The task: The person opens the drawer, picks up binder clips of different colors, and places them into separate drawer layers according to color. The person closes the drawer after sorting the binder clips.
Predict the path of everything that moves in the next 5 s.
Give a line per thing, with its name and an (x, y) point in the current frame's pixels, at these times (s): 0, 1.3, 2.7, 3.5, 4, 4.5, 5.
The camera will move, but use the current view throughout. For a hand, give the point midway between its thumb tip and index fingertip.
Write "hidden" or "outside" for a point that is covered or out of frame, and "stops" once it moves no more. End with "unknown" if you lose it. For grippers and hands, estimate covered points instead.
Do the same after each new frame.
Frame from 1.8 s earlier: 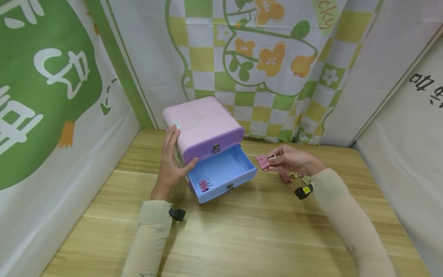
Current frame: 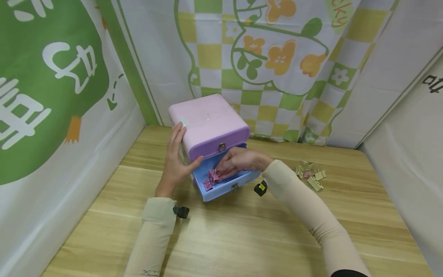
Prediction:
pink binder clip: (291, 177) (291, 177) (289, 176) (288, 178) (280, 167) (270, 157) (247, 156)
right hand: (213, 169) (271, 161) (281, 175) (281, 174) (274, 167) (266, 157) (245, 155)

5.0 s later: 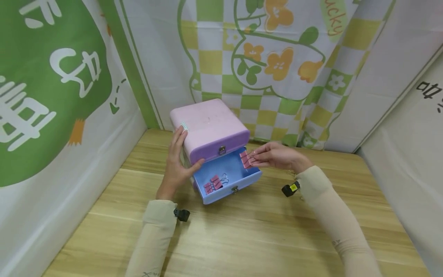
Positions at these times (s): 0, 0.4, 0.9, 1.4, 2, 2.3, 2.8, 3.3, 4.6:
pink binder clip: (246, 159) (232, 167) (226, 171) stops
small pink binder clip: (307, 179) (307, 179) (307, 179) (307, 179) (307, 179) (307, 179) (307, 179) (304, 179) (274, 162)
right hand: (245, 158) (231, 163) (224, 167) (239, 159) (279, 150) (298, 162) (307, 170) (298, 178) (267, 161)

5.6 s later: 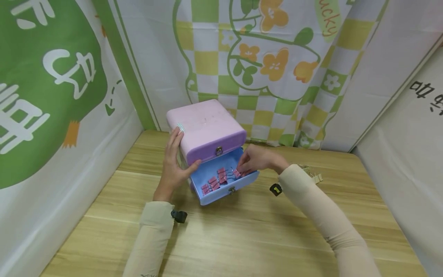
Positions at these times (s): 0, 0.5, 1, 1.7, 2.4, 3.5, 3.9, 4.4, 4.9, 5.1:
light blue drawer: (225, 178) (225, 178) (225, 178) (225, 178) (225, 179) (220, 169) (218, 165) stops
right hand: (232, 170) (230, 171) (240, 159) (241, 195) (224, 191) (216, 176) (213, 171) stops

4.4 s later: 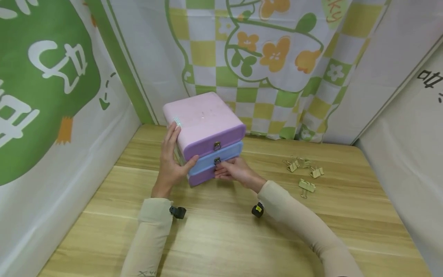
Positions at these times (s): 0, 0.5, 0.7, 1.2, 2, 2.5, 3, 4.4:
purple drawer: (209, 175) (209, 175) (209, 175) (209, 175) (214, 173) (216, 173) (218, 177) (221, 183)
right hand: (212, 166) (212, 166) (212, 165) (217, 171) (212, 173) (214, 175) (218, 181) (239, 197)

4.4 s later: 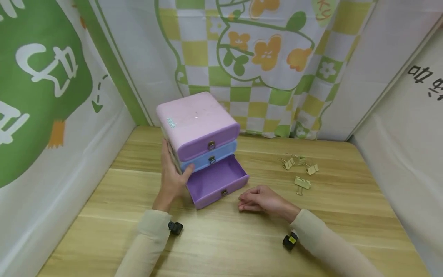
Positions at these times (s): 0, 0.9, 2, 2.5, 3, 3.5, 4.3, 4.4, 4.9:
large yellow binder clip: (302, 183) (302, 183) (292, 176) (274, 168) (244, 162) (214, 175) (199, 191) stops
left hand: (174, 152) (175, 139) stops
right hand: (235, 196) (290, 188) (292, 176) (274, 166) (247, 160) (216, 169) (198, 185) (197, 186) (207, 178)

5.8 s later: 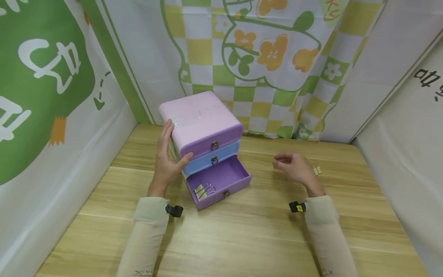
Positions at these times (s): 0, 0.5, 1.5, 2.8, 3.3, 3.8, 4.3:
yellow binder clip: (316, 171) (316, 171) (314, 171) (277, 165) (249, 169) (229, 171) (214, 180)
right hand: (265, 160) (300, 152) (305, 162) (277, 161) (252, 163) (232, 164) (214, 171)

